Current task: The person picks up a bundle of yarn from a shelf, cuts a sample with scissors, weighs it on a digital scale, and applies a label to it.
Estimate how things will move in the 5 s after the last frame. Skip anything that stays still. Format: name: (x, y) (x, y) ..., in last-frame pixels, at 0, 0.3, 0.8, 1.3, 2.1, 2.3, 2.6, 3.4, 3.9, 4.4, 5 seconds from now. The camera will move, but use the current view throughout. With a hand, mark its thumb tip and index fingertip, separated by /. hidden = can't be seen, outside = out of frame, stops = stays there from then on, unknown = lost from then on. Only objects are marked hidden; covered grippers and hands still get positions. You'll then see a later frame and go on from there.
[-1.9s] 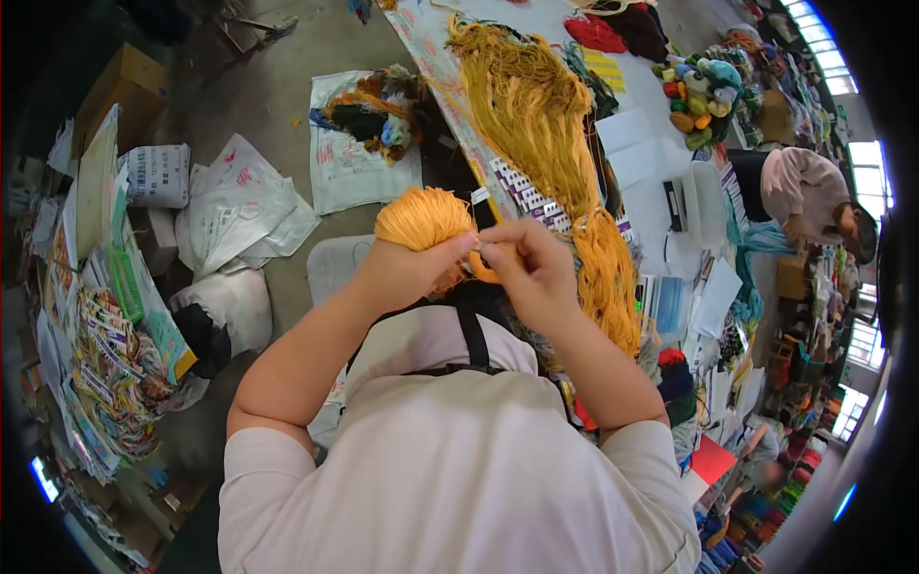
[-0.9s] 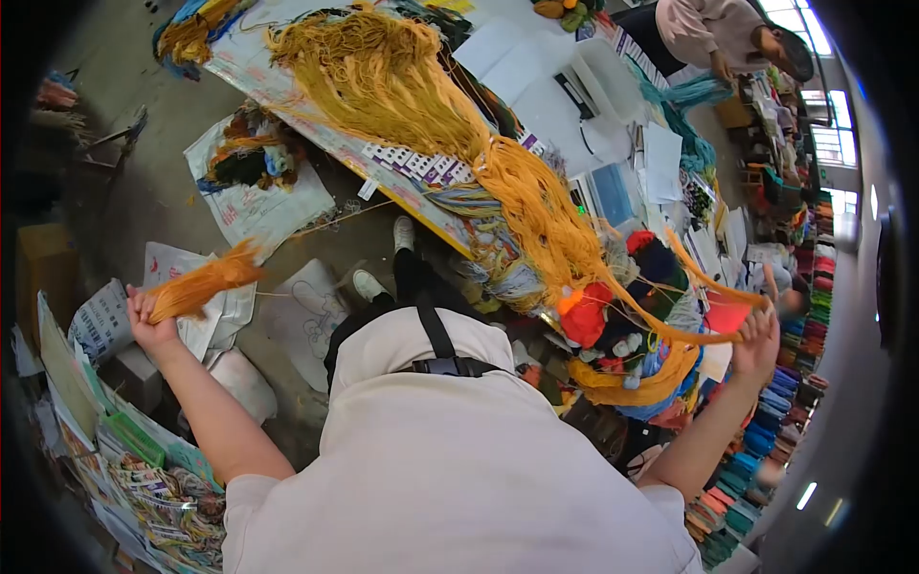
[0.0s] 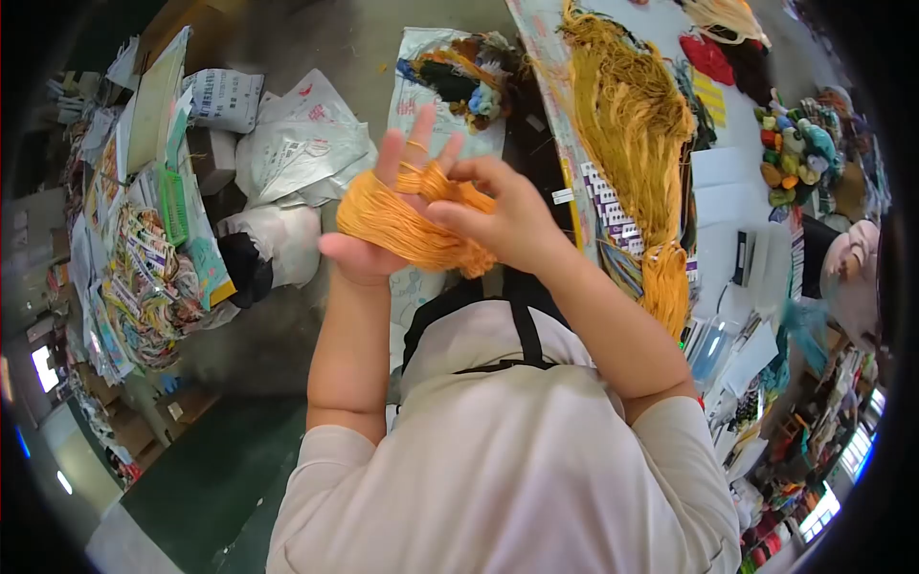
large orange yarn bundle: (402, 222) (408, 244) (466, 193) (492, 190) (507, 231) (509, 248) (517, 253) (534, 270) (520, 243) (368, 142) (358, 122)
thin orange yarn skein: hidden hidden hidden hidden hidden hidden hidden (585, 333) (679, 335) (729, 508) hidden
small white label: (563, 198) (563, 198) (563, 198) (570, 202) (549, 265) (557, 285) (568, 307) (581, 311) hidden hidden hidden
left hand: (309, 249)/(389, 120) (332, 239)/(411, 139) (496, 207)/(500, 204) (489, 198)/(494, 192) (549, 249)/(548, 246) (557, 271)/(555, 260) (567, 287)/(573, 256) (575, 305)/(573, 297) (519, 192)/(534, 201) (291, 85)/(289, 90) (268, 115)/(315, 23)
right hand: (449, 199)/(457, 178) (486, 208)/(489, 218) (551, 209)/(543, 220) (564, 204)/(565, 208) (581, 255)/(595, 217) (572, 276)/(578, 229) (588, 303)/(588, 292) (594, 316)/(596, 304) (700, 360)/(695, 359) (764, 528)/(768, 516) (633, 187)/(631, 172)

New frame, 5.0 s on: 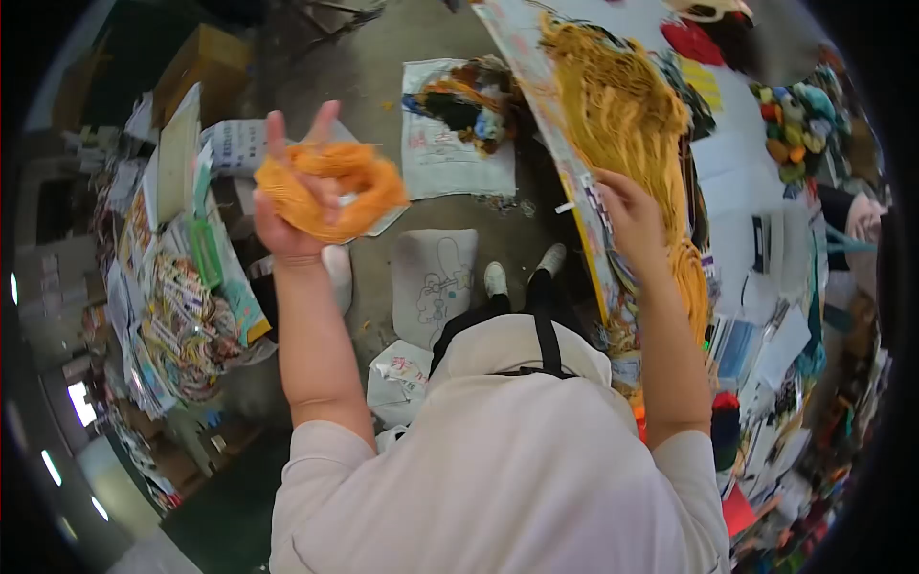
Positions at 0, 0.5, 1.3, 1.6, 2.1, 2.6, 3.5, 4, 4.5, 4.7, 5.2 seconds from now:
large orange yarn bundle: (327, 187) (412, 256) (417, 209) (407, 210) (484, 208) (471, 199) (502, 243) (544, 294) (642, 307) (645, 301) (466, 187)
thin orange yarn skein: hidden hidden hidden hidden hidden hidden hidden hidden (676, 345) (669, 348) (745, 499)
small white label: (564, 208) (564, 208) (564, 208) (564, 208) (564, 208) (519, 196) (548, 291) (588, 322) hidden hidden hidden
left hand: (256, 194)/(282, 109) (361, 264)/(419, 144) (449, 220)/(430, 146) (434, 203)/(436, 155) (490, 220)/(493, 219) (494, 205)/(499, 198) (546, 266)/(555, 242) (580, 316)/(574, 325) (658, 333)/(648, 340) (654, 307)/(652, 319) (394, 122)/(394, 123)
right hand: (606, 194)/(604, 179) (453, 230)/(470, 206) (486, 214)/(481, 202) (495, 211)/(493, 206) (553, 209)/(551, 217) (524, 205)/(524, 214) (555, 283)/(561, 262) (588, 335)/(598, 326) (651, 355)/(660, 346) (684, 364)/(678, 362) (780, 522)/(785, 508)

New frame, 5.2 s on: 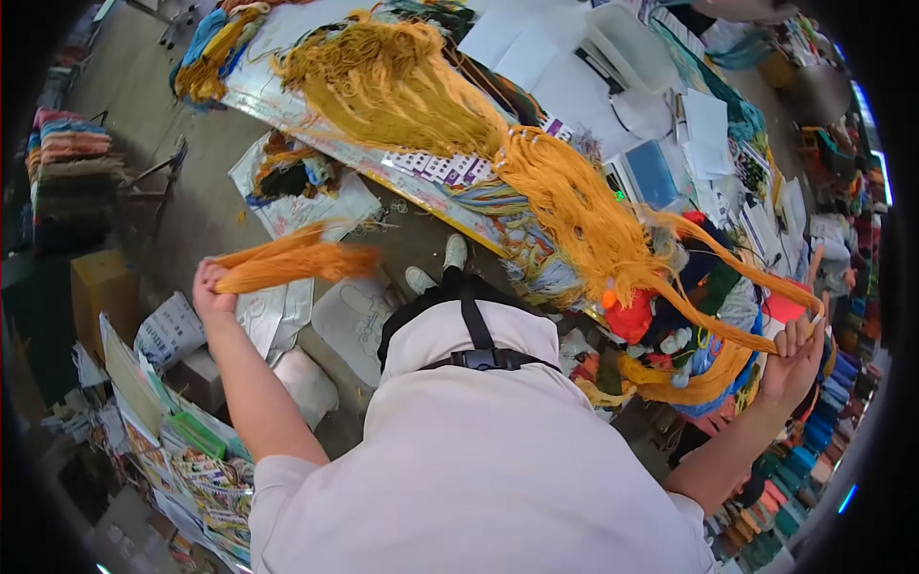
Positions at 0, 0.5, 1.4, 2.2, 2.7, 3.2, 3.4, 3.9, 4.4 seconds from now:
large orange yarn bundle: (284, 260) (154, 300) (218, 240) (258, 168) (158, 194) (119, 255) (87, 264) (135, 246) (132, 186)
thin orange yarn skein: (754, 323) (562, 196) hidden hidden hidden hidden hidden hidden hidden
small scissors: hidden hidden hidden (348, 245) (494, 309) hidden hidden hidden hidden
left hand: (202, 262)/(202, 264) (101, 300)/(107, 290) (67, 213)/(66, 228) (106, 115)/(103, 126) (120, 159)/(128, 159) (70, 295)/(90, 205) (70, 267)/(37, 213) (158, 298)/(170, 244) (136, 187)/(139, 175)
right hand: (818, 319)/(812, 299) (536, 138)/(543, 125) (350, 236)/(323, 227) (385, 261)/(405, 256) (497, 320)/(510, 308) (156, 239)/(153, 225) (163, 237)/(160, 236) (137, 213)/(131, 207) (140, 189)/(138, 152)

